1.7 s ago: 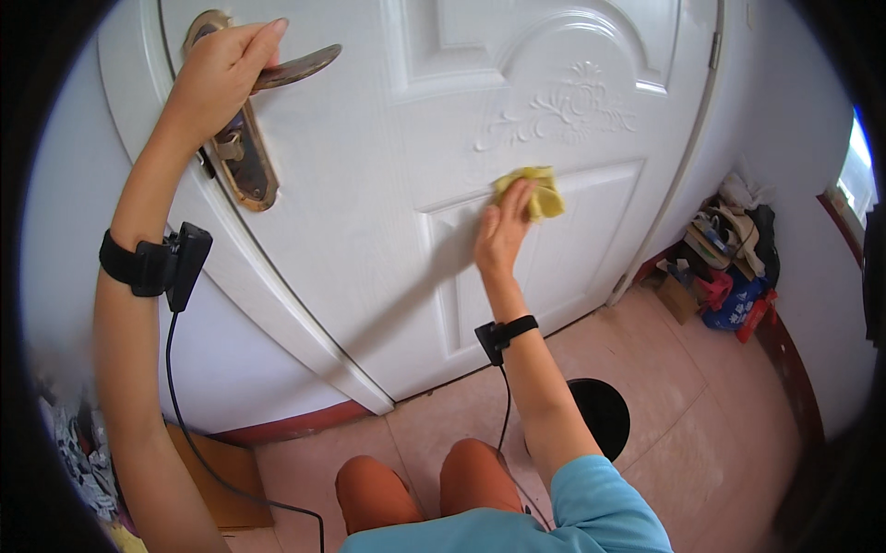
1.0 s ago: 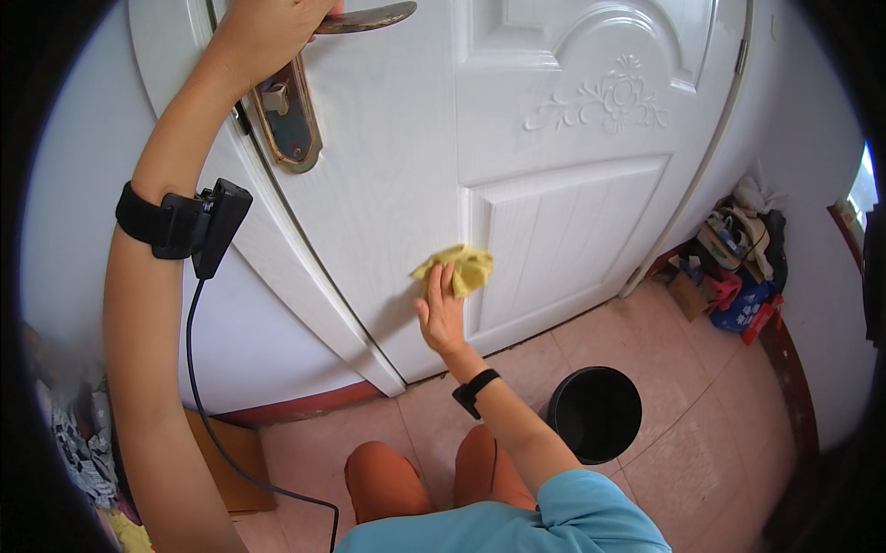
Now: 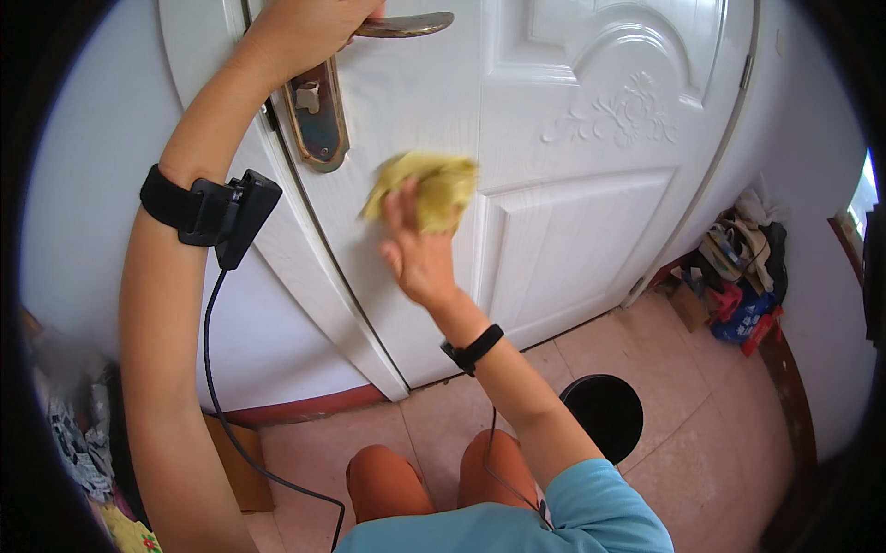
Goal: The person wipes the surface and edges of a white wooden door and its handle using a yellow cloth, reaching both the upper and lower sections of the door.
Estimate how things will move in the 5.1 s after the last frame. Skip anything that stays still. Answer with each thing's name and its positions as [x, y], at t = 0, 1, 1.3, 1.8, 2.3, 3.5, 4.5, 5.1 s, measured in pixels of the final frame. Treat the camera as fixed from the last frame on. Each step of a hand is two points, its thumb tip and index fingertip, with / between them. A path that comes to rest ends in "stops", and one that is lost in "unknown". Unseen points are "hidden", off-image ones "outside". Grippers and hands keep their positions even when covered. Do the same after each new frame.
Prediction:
yellow cloth: [424, 189] [388, 263] [403, 212] [339, 279] [333, 261] [399, 232] [411, 193] [384, 164]
left hand: outside/[355, 21] outside/[380, 13] outside/[377, 9] outside/[383, 8] outside/[377, 9] stops
right hand: [384, 243]/[392, 190] [390, 295]/[363, 281] [396, 241]/[381, 220] [346, 313]/[316, 295] [338, 302]/[311, 284] [393, 263]/[381, 235] [413, 226]/[393, 198] [380, 205]/[361, 175]

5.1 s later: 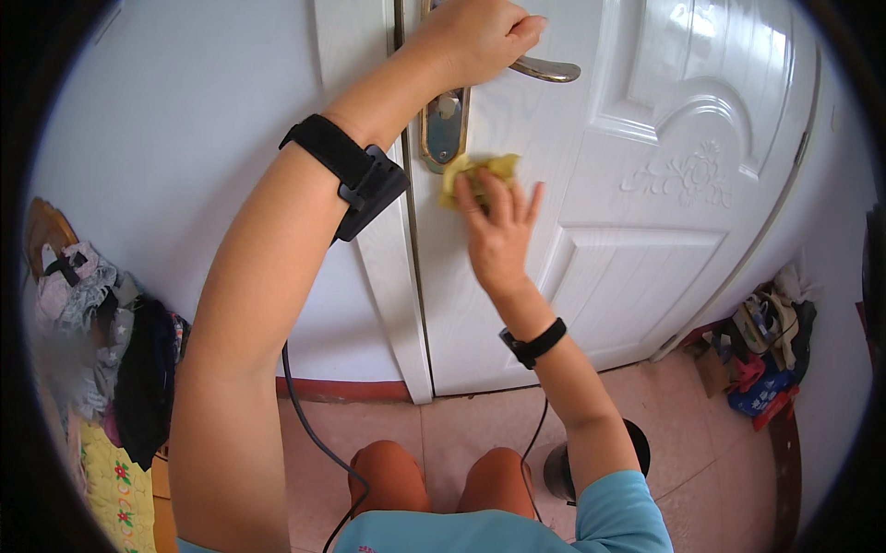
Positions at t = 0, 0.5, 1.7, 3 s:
yellow cloth: [479, 178] [447, 188] [460, 259] [548, 228]
left hand: [533, 26]/[500, 42] [534, 26]/[505, 44] [558, 31]/[516, 57] [523, 9]/[491, 44]
right hand: [467, 214]/[457, 184] [454, 221]/[439, 192] [469, 278]/[451, 254] [514, 241]/[549, 221]

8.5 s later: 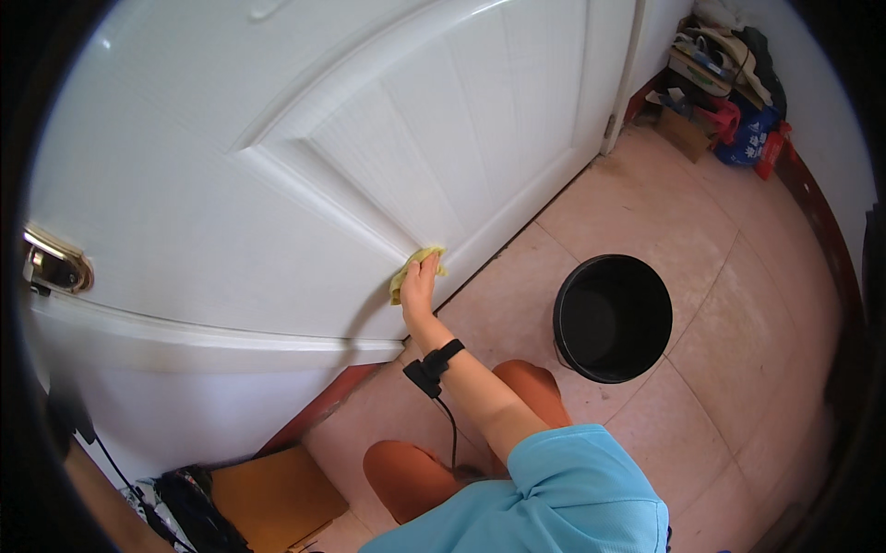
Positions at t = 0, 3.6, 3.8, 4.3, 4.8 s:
yellow cloth: [417, 272] [472, 211] [467, 136] [501, 44] [481, 112]
right hand: [419, 259]/[431, 251] [478, 198]/[485, 192] [462, 135]/[487, 116] [471, 60]/[499, 31] [463, 111]/[488, 89]

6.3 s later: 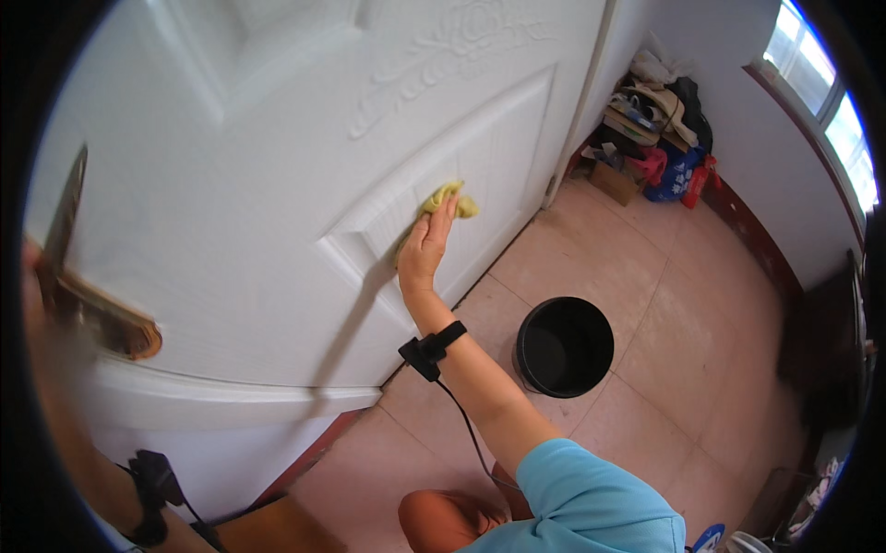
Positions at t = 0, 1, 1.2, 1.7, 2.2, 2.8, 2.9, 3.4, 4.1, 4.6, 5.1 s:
yellow cloth: [448, 203] [667, 381] [708, 362] [775, 293] [758, 168] [707, 106] [705, 111] [646, 27] outside [582, 30] [565, 84]
left hand: [60, 270]/[66, 255] [118, 291]/[113, 271] [118, 305]/[106, 237] [799, 310]/[782, 274] [764, 193]/[747, 140] [723, 124]/[702, 92] [728, 126]/[700, 99] [686, 141]/[654, 129] [705, 221]/[675, 229] [647, 271]/[631, 268] [588, 358]/[574, 350]
right hand: [440, 217]/[458, 193] [677, 358]/[661, 361] [718, 338]/[703, 341] [777, 262]/[766, 266] [767, 153]/[738, 156] [715, 102]/[693, 106] [710, 106]/[691, 109] [655, 33]/[635, 19] [603, 11]/[593, 1] [594, 41]/[586, 32] [575, 96]/[566, 89]

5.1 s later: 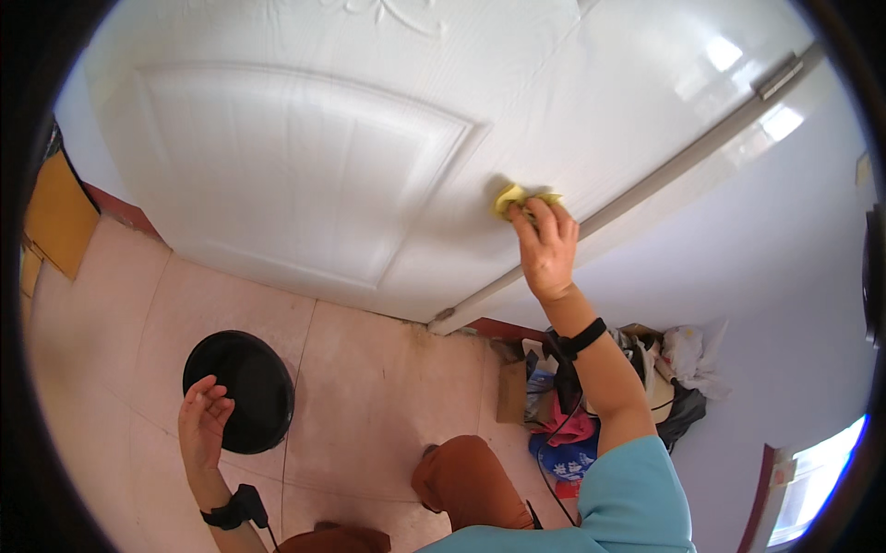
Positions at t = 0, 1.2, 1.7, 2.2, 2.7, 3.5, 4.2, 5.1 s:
yellow cloth: [525, 203] [604, 142] [460, 217] [405, 205] [376, 278] [378, 296] [348, 293] [351, 294]
left hand: [197, 392]/[207, 377] [199, 437]/[206, 425] [220, 449]/[227, 437] [233, 441]/[240, 432] [231, 452]/[237, 442] [232, 463]/[238, 455] [244, 478]/[251, 470] [245, 493]/[252, 485]
right hand: [523, 228]/[515, 207] [592, 180]/[591, 150] [458, 247]/[451, 223] [411, 243]/[398, 218] [388, 300]/[377, 283] [394, 315]/[384, 302] [365, 313]/[353, 300] [366, 314]/[355, 302]

